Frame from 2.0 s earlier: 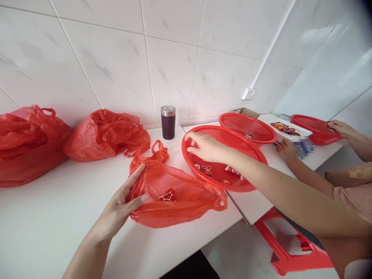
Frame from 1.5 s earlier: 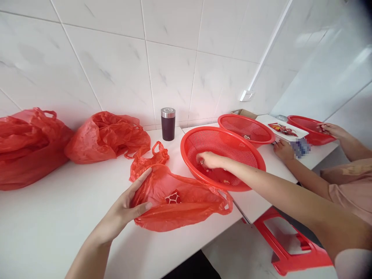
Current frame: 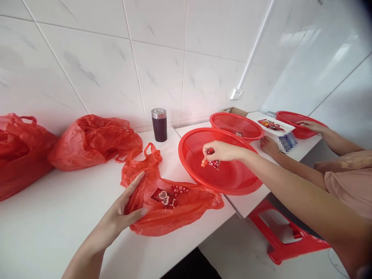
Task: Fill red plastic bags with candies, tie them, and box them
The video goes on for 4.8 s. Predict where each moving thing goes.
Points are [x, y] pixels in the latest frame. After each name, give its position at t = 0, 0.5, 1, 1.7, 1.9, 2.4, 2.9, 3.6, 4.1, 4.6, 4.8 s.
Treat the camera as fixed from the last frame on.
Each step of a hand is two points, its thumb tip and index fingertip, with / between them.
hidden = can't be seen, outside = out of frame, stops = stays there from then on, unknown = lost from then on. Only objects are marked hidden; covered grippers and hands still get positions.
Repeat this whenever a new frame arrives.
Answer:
red plastic bag: [171, 205] [160, 209] hidden hidden hidden hidden outside [120, 258] [134, 225] [146, 211] [145, 211]
right hand: [208, 160]/[209, 159] [180, 205]/[180, 199] [226, 166]/[214, 171] [195, 109]/[192, 107] [178, 121]/[168, 122] [128, 164]/[113, 151] [125, 164]/[115, 160] [167, 180]/[178, 186] [149, 195]/[157, 192] [167, 185]/[168, 182] [151, 184]/[159, 183]

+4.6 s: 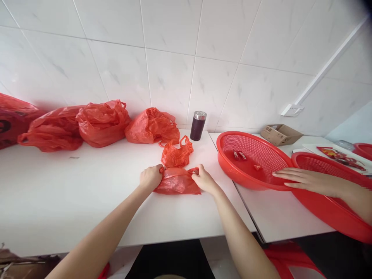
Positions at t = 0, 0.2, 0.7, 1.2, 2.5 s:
red plastic bag: [177, 182] [175, 182] [174, 182] [159, 186] outside
red plastic bag: [177, 154] [177, 154] [177, 154] [177, 154] [165, 164]
left hand: [161, 170]/[162, 174] [160, 173]/[163, 174] [160, 171]/[160, 174] [133, 176]/[130, 190] unknown
right hand: [193, 174]/[195, 172] [181, 167]/[187, 170] [181, 173]/[184, 176] [185, 173]/[189, 181] [169, 183]/[166, 184]

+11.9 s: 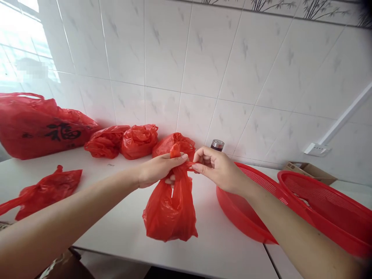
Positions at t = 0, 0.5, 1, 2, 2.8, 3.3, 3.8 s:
red plastic bag: [171, 208] [181, 197] [174, 205] [177, 201] [176, 201] [176, 197] [172, 192]
left hand: [190, 155]/[181, 171] [173, 173]/[183, 174] [144, 183]/[143, 192] [173, 180]/[173, 183] [171, 189]/[166, 187] [160, 181]/[154, 188] [171, 184]/[170, 184]
right hand: [193, 166]/[196, 166] [189, 167]/[181, 165] [202, 184]/[207, 196] [192, 185]/[196, 189] [194, 191]/[193, 194] [202, 185]/[201, 189] [201, 184]/[204, 188]

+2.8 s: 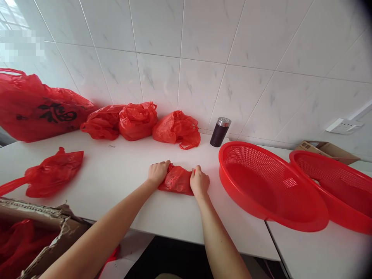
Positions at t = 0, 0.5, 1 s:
red plastic bag: [177, 180] [176, 176] [171, 172]
left hand: [172, 169]/[167, 167] [159, 162]/[154, 168] [170, 165]/[169, 165]
right hand: [195, 171]/[194, 173] [204, 165]/[202, 169] [202, 165]/[205, 168]

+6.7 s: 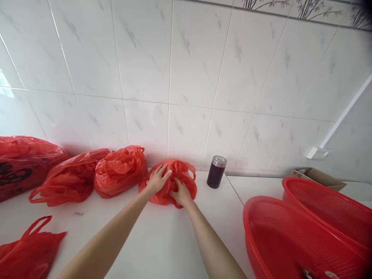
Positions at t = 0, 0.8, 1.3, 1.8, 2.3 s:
bunch of empty red plastic bags: [176, 188] [207, 202] [206, 209] [211, 218] [214, 223]
right hand: [170, 192]/[173, 180] [218, 209]/[219, 195] [215, 205]/[214, 183] [217, 250]/[229, 222] [219, 265]/[216, 243]

